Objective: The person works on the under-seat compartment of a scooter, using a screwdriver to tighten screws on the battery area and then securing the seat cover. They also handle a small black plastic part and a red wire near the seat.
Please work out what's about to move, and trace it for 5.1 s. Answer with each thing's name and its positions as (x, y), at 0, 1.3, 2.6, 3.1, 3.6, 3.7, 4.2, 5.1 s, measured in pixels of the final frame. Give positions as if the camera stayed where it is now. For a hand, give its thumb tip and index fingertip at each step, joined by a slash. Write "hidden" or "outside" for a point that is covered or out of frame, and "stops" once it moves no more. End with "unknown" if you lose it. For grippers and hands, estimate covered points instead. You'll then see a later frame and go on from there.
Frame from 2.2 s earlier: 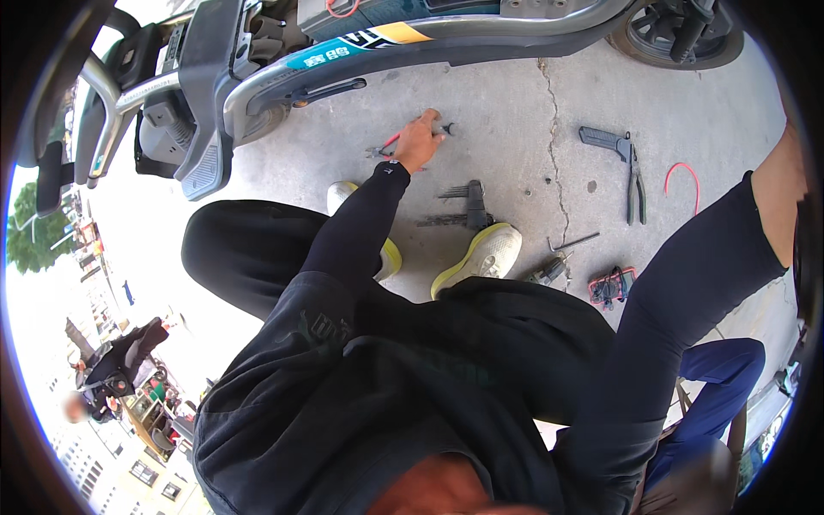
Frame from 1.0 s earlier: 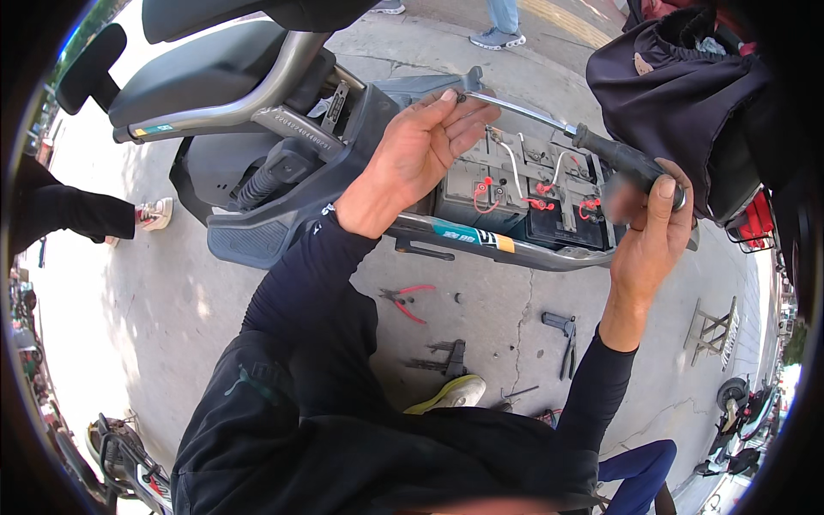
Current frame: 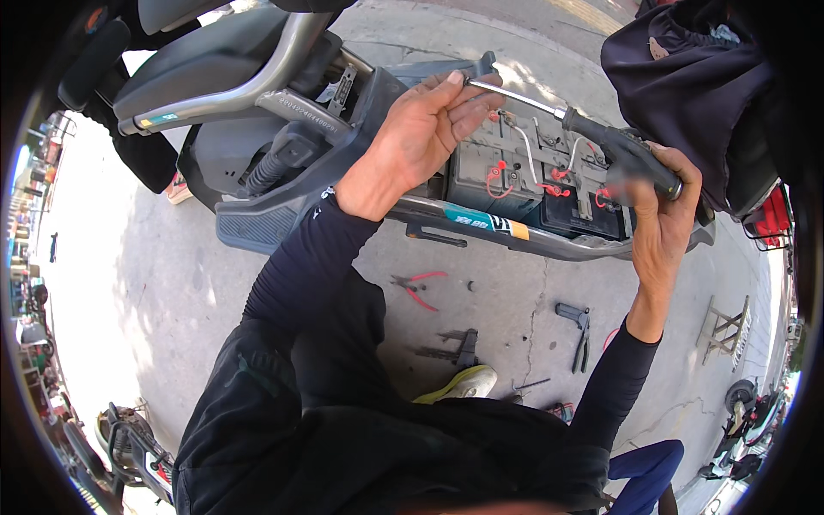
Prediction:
black-handled screwdriver: (587, 127) (499, 90) (429, 102) (432, 94) (442, 93) (431, 89) (438, 99) hidden
small dark screw: (465, 80) (429, 114) hidden hidden hidden hidden hidden hidden
left hand: (453, 72)/(482, 79) (421, 118)/(428, 104) (418, 110)/(420, 96) (442, 65)/(444, 51) (454, 73)/(458, 62) (455, 72)/(464, 59) (471, 54)/(468, 53) (449, 28)/(430, 10)
right hand: (642, 169)/(656, 145) (528, 71)/(542, 63) (420, 42)/(431, 37) (428, 31)/(457, 28) (433, 19)/(464, 18) (423, 20)/(453, 18) (433, 20)/(451, 17) (377, 20)/(406, 15)

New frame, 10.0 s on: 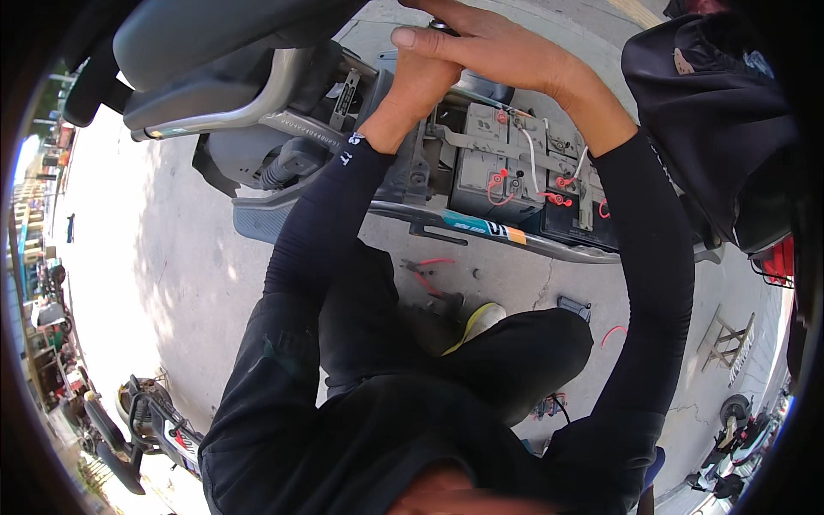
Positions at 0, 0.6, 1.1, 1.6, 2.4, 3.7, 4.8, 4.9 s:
black-handled screwdriver: (440, 28) (244, 129) (250, 147) (270, 103) (368, 161) (392, 232) (379, 232) (377, 234)
dark grey plastic footboard cover: (483, 88) (483, 88) (449, 47) (520, 4) (617, 160) (579, 160) (542, 167) (540, 167)
dark purple fabric windshield cover: (706, 109) (706, 109) (706, 109) (706, 109) (706, 109) (706, 124) (710, 128) (699, 131)
left hand: (456, 40)/(440, 53) (276, 106)/(243, 97) (281, 117)/(248, 116) (295, 87)/(256, 73) (401, 159)/(381, 129) (403, 234)/(441, 195) (393, 226)/(442, 196) (388, 221)/(440, 197)
right hand: (401, 37)/outside (508, 75)/(521, 82) (490, 60)/(500, 66) (583, 6)/(599, 16) (709, 199)/(700, 214) (652, 149)/(648, 130) (659, 116)/(662, 110) (632, 103)/(637, 93)

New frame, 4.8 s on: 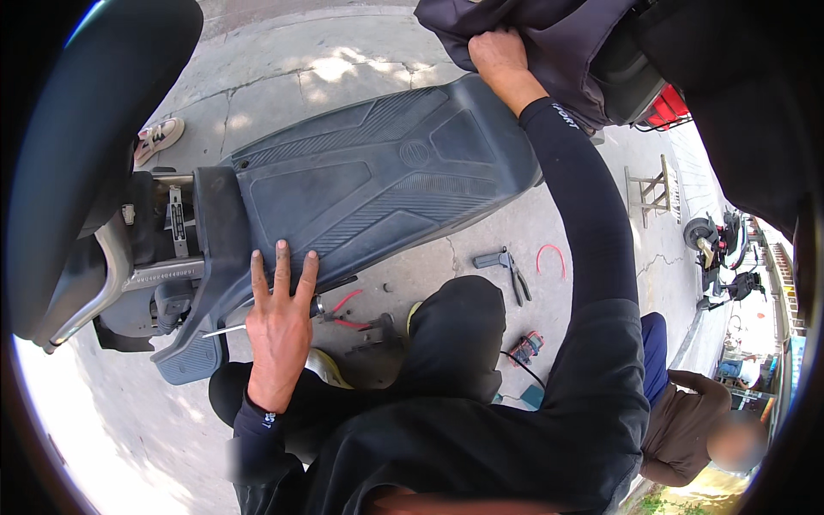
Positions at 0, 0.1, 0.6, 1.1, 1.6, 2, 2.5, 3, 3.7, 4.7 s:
black-handled screwdriver: (277, 318) (276, 321) (276, 314) (292, 354) (296, 312) (289, 300) (291, 307) (293, 296) (273, 288) (402, 295)
dark grey plastic footboard cover: (384, 174) (381, 174) (380, 172) (351, 180) (347, 201) (345, 185) (345, 179) (387, 171) (375, 177) (360, 190)
dark purple fabric windshield cover: (541, 36) (530, 46) (501, 44) stops
left hand: (285, 303)/(309, 253) (279, 302)/(309, 255) (286, 305)/(302, 268) (346, 336)/(355, 312) (308, 299)/(276, 277) (298, 282)/(271, 259) (293, 285)/(273, 261) (287, 282)/(272, 257) (285, 272)/(266, 255) (444, 283)/(394, 228)
right hand: (483, 51)/(484, 45) (450, 55)/(452, 42) (387, 111)/(398, 92) (321, 127)/(336, 93) (226, 163)/(233, 145) (237, 139)/(244, 131) (238, 153)/(246, 134) (222, 158)/(239, 129) (372, 113)/(381, 90) (392, 310)/(372, 266)

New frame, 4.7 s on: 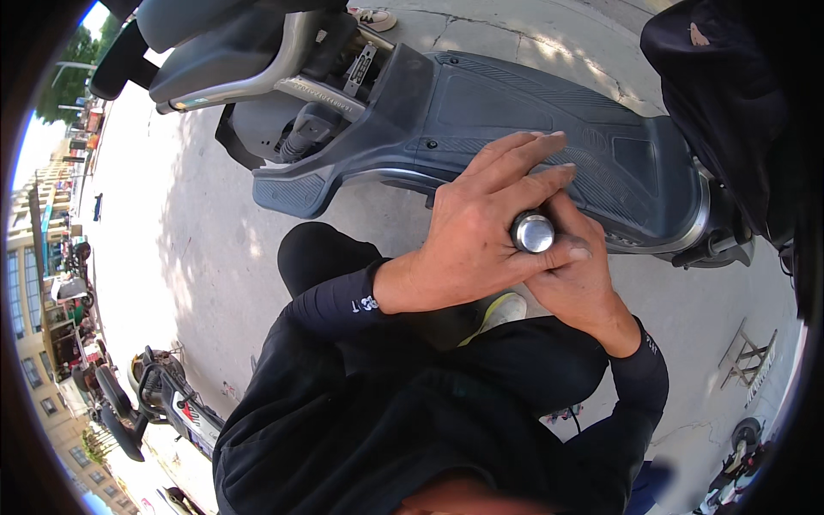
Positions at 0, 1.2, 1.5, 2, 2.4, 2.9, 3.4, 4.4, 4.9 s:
black-handled screwdriver: (532, 233) (467, 72) (471, 78) (475, 81) (477, 85) (480, 88) (477, 87) (422, 72) (448, 71)
left hand: (575, 250)/(563, 168) (447, 129)/(451, 116) (446, 133)/(451, 121) (446, 134)/(453, 124) (445, 134)/(453, 123) (446, 136)/(452, 126) (449, 135)/(451, 124) (403, 120)/(421, 99) (412, 102)/(431, 86)
right hand: (509, 248)/(520, 193) (464, 48)/(488, 37) (467, 59)/(486, 43) (477, 79)/(488, 47) (484, 77)/(498, 51) (488, 78)/(501, 54) (494, 87)/(498, 54) (422, 67)/(464, 40) (447, 42)/(472, 3)

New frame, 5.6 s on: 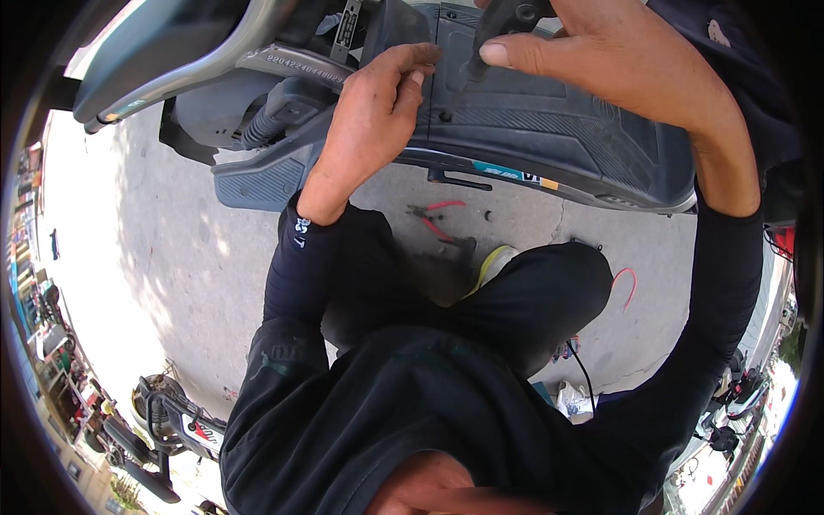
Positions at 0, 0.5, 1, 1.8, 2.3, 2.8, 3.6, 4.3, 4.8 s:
black-handled screwdriver: (489, 36) (536, 75) (564, 3) (526, 31) (530, 35) (489, 19) (432, 5) (533, 1) (588, 44)
left hand: (416, 69)/(430, 52) (421, 89)/(437, 72) (481, 64)/(477, 52) (430, 25)/(430, 23) (497, 61)/(492, 47) (504, 92)/(507, 75) (504, 101)/(507, 85) (489, 37)/(491, 43) (470, 19)/(475, 17)
right hand: (502, 36)/(530, 8) (573, 45)/(573, 54) outside (544, 31)/(549, 41) (541, 40)/(551, 47) outside (439, 18)/(454, 20) (533, 4)/(538, 4) (625, 54)/(621, 53)

